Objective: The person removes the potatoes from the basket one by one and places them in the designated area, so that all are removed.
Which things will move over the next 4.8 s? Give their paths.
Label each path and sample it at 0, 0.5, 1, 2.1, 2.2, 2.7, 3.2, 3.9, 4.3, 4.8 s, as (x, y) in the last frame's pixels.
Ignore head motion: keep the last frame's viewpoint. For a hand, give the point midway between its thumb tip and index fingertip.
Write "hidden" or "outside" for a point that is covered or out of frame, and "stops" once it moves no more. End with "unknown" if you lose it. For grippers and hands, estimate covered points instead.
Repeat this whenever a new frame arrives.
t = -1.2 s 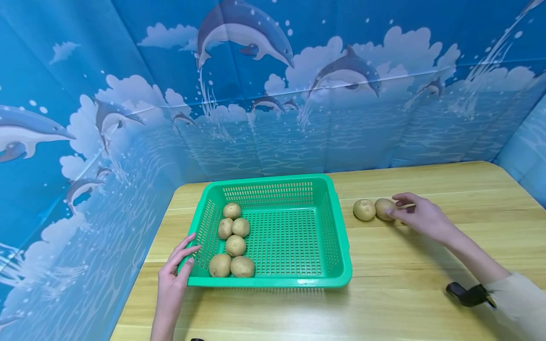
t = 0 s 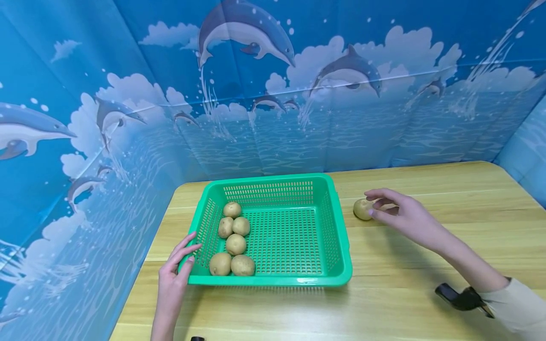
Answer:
right hand: (374, 204) (360, 204) (338, 212) (300, 213) (297, 213) (276, 208) (259, 211) (251, 214) (249, 219) (249, 225)

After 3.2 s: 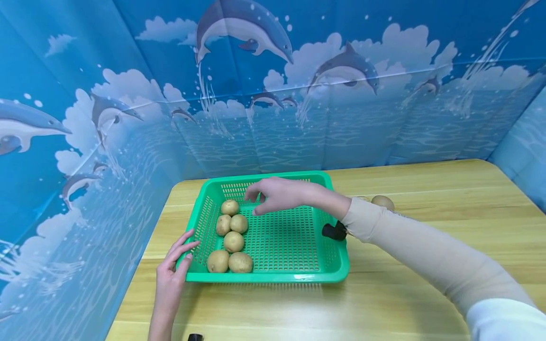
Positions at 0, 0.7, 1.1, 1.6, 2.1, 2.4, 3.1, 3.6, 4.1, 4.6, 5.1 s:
oblong yellow potato: (239, 224) (239, 224) (239, 224) (239, 224) (238, 223) (239, 224) (240, 221) (239, 220) (236, 214) (234, 212) (234, 209)
right hand: (257, 209) (249, 211) (246, 216) (247, 222) (246, 225) (246, 226) (246, 225) (245, 224) (243, 218) (240, 215) (239, 212)

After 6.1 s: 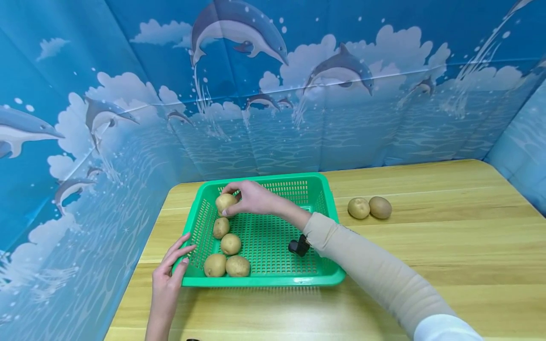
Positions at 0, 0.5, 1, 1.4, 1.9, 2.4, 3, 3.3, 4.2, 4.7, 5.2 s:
oblong yellow potato: (226, 204) (227, 205) (228, 202) (228, 197) (235, 195) (249, 197) (264, 199) (273, 202) (296, 199) (311, 199) (331, 200)
right hand: (230, 206) (231, 207) (231, 206) (232, 202) (239, 200) (253, 202) (268, 204) (276, 208) (299, 202) (316, 200) (337, 200)

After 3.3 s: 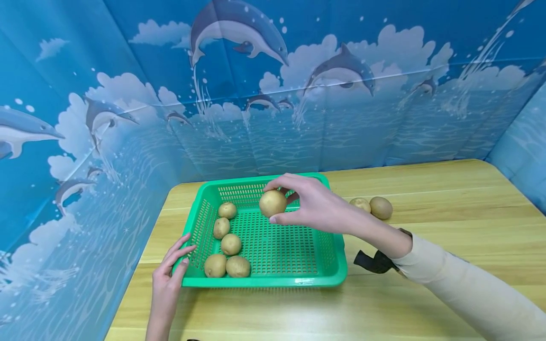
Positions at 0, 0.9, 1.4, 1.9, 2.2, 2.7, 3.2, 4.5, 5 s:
oblong yellow potato: (273, 204) (296, 200) (311, 200) (331, 201) (343, 201) (359, 203) (377, 204) (406, 206) (410, 204)
right hand: (276, 209) (299, 203) (316, 202) (337, 202) (348, 202) (363, 203) (382, 202) (413, 204) (416, 201)

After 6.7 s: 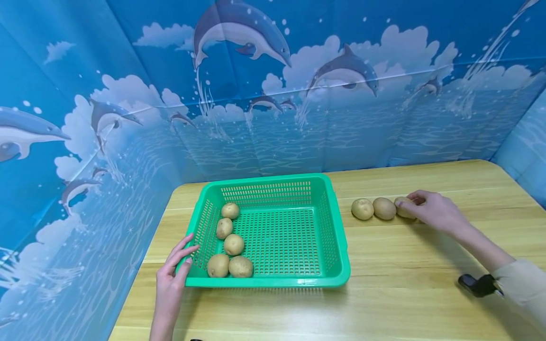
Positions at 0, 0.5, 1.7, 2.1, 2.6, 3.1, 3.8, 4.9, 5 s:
right hand: (411, 200) (414, 201) (410, 206) (386, 208) (363, 206) (347, 214) (319, 223) (280, 206) (275, 205)

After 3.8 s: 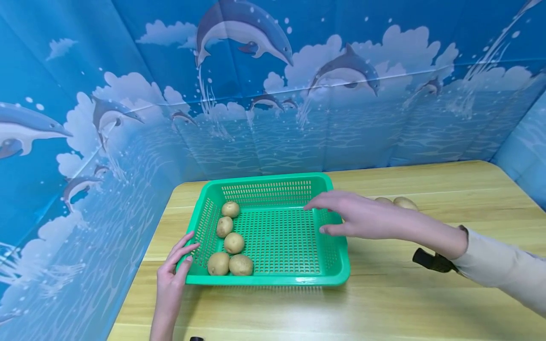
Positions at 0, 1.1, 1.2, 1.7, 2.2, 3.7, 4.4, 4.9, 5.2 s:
right hand: (319, 221) (281, 205) (276, 204) (255, 198) (245, 205) (234, 211) stops

